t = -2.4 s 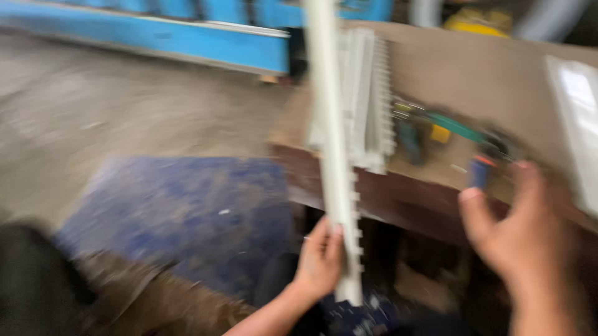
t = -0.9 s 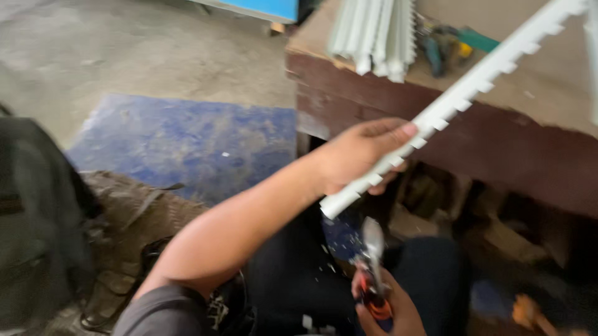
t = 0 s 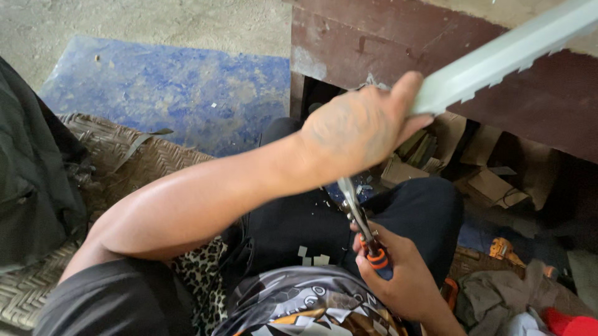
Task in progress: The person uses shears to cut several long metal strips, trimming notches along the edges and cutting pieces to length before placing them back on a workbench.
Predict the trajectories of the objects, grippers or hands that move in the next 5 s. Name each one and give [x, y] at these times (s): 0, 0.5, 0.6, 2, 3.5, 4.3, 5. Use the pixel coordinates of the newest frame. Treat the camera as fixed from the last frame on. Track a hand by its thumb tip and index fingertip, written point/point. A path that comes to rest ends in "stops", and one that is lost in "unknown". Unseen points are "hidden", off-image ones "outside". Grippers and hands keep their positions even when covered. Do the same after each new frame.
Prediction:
long white notched metal strip: [477, 70] [460, 64] [472, 72] [440, 204] [463, 131] [390, 29] [358, 70]
orange and blue handled snips: [366, 233] [362, 236] [363, 234] [365, 248] [363, 237] [383, 228] [364, 250]
left hand: [423, 125]/[401, 93] [437, 106]/[412, 87] [436, 117]/[418, 86] [408, 212]/[422, 195] [448, 159]/[468, 142] [383, 96]/outside [383, 89]/[352, 7]
right hand: [359, 259]/[354, 237] [359, 261]/[350, 232] [358, 260]/[350, 233] [363, 283]/[355, 242] [360, 276]/[352, 240] [371, 271]/[372, 240] [347, 288]/[347, 241]

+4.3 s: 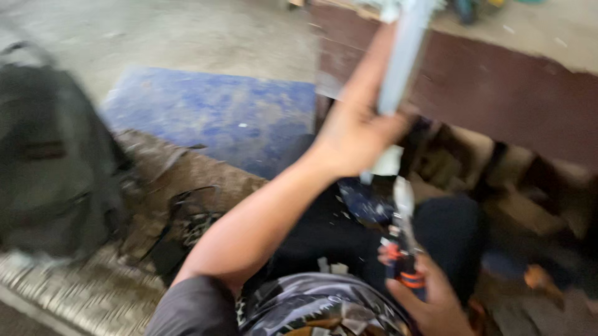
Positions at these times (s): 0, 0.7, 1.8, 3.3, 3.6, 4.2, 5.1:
long white notched metal strip: [405, 56] [378, 90] [382, 104] [393, 114] [378, 91] [378, 110] [397, 122]
orange and blue handled snips: [405, 243] [383, 260] [377, 264] [379, 262] [376, 260] [370, 265] [369, 262]
left hand: [400, 113]/[394, 28] [400, 105]/[372, 39] [400, 127]/[373, 52] [406, 90]/[394, 55] [398, 87]/[390, 57] [363, 67]/[385, 91] [382, 99]/[401, 109]
right hand: [392, 287]/[393, 255] [367, 296]/[368, 251] [361, 293]/[360, 257] [361, 290]/[365, 274] [359, 299]/[362, 252] [357, 308]/[356, 257] [357, 295]/[356, 269]

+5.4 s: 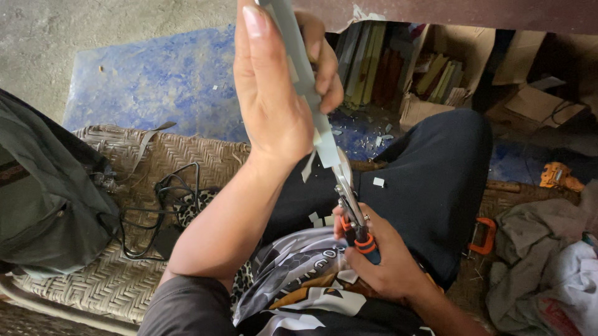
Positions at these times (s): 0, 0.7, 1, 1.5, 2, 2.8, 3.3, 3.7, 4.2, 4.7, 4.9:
long white notched metal strip: [297, 54] [302, 61] [299, 60] [276, 20] [285, 37] [377, 14] [371, 12] [382, 16] [280, 108] [293, 112] [295, 113]
orange and blue handled snips: [354, 213] [355, 211] [355, 211] [360, 216] [361, 207] [326, 211] [320, 212] [324, 206] [316, 206] [323, 205] [322, 208]
left hand: [255, 30]/[295, 18] [270, 50]/outside [268, 48]/outside outside outside [362, 67]/outside [362, 53]/outside [368, 62]/outside outside/[341, 39] outside/[356, 29] [350, 3]/[365, 6]
right hand: [348, 252]/[336, 214] [344, 239]/[342, 226] [346, 240]/[342, 226] [355, 258]/[344, 219] [354, 252]/[348, 218] [334, 263]/[314, 212] [321, 262]/[303, 212] [322, 242]/[315, 218] [321, 253]/[303, 212] [321, 248]/[306, 216] [321, 251]/[305, 219]

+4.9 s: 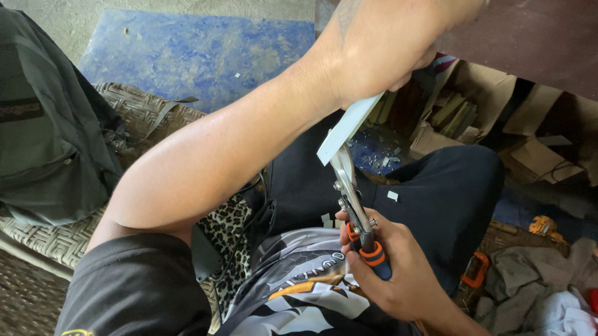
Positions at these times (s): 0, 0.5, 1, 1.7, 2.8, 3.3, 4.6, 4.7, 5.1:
long white notched metal strip: [358, 114] [361, 105] [381, 59] [305, 2] outside outside outside outside [331, 1]
orange and blue handled snips: [357, 213] [362, 204] [378, 201] [378, 201] [380, 193] [551, 54] outside stops
green handled snips: hidden hidden hidden hidden hidden hidden hidden outside [392, 163]
left hand: [453, 20]/[460, 26] [456, 5]/[418, 47] outside [344, 22]/outside [337, 16]/outside [292, 4]/outside [322, 46]/[328, 10] [329, 35]/outside [333, 39]/[345, 23]
right hand: [349, 255]/[337, 220] [352, 238]/[348, 225] [357, 249]/[358, 200] [356, 253]/[357, 204] [352, 238]/[349, 217] [485, 90]/[560, 31] unknown

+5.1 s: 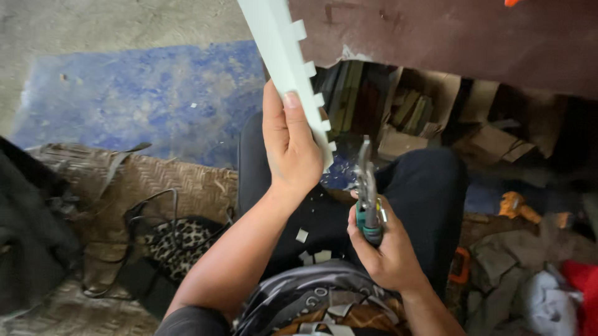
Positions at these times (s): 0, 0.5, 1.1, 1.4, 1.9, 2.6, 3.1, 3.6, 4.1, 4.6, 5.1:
long white notched metal strip: [283, 56] [256, 74] [261, 80] [263, 80] [261, 76] [271, 74] [259, 73] [266, 73] [263, 65] [256, 71] [263, 75]
green handled snips: [367, 194] [352, 206] [353, 208] [353, 208] [365, 199] [357, 207] [356, 207] [356, 207] [349, 203] stops
left hand: [291, 93]/[301, 74] [293, 134]/[301, 102] [291, 132]/[298, 102] [296, 133]/[301, 102] [302, 134]/[304, 103] [322, 150]/[316, 113] [322, 153]/[316, 119] [322, 148]/[319, 118] [300, 125]/[299, 100] [304, 133]/[300, 101] [307, 136]/[302, 100]
right hand: [353, 228]/[354, 204] [351, 242]/[352, 207] [349, 244]/[350, 211] [348, 236]/[350, 215] [355, 240]/[354, 212] [353, 248]/[350, 214] [353, 249]/[350, 212] [350, 240]/[348, 208] [345, 233]/[343, 216] [346, 244]/[347, 202] [347, 240]/[346, 204]

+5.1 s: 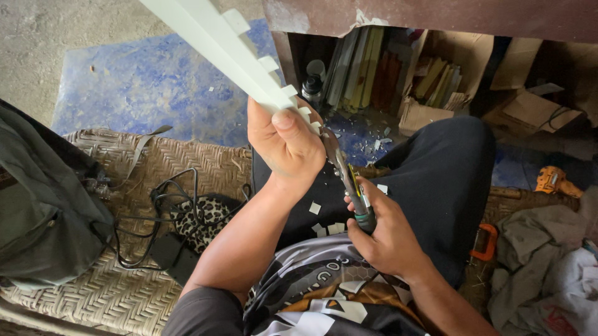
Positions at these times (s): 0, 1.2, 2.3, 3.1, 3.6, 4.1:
long white notched metal strip: [234, 56] [233, 51] [210, 52] [219, 49] [225, 50] [226, 51]
left hand: [284, 117]/[284, 79] [299, 121]/[297, 92] [270, 111]/[281, 86] [273, 110]/[280, 87] [281, 111]/[285, 87] [285, 112]/[289, 89]

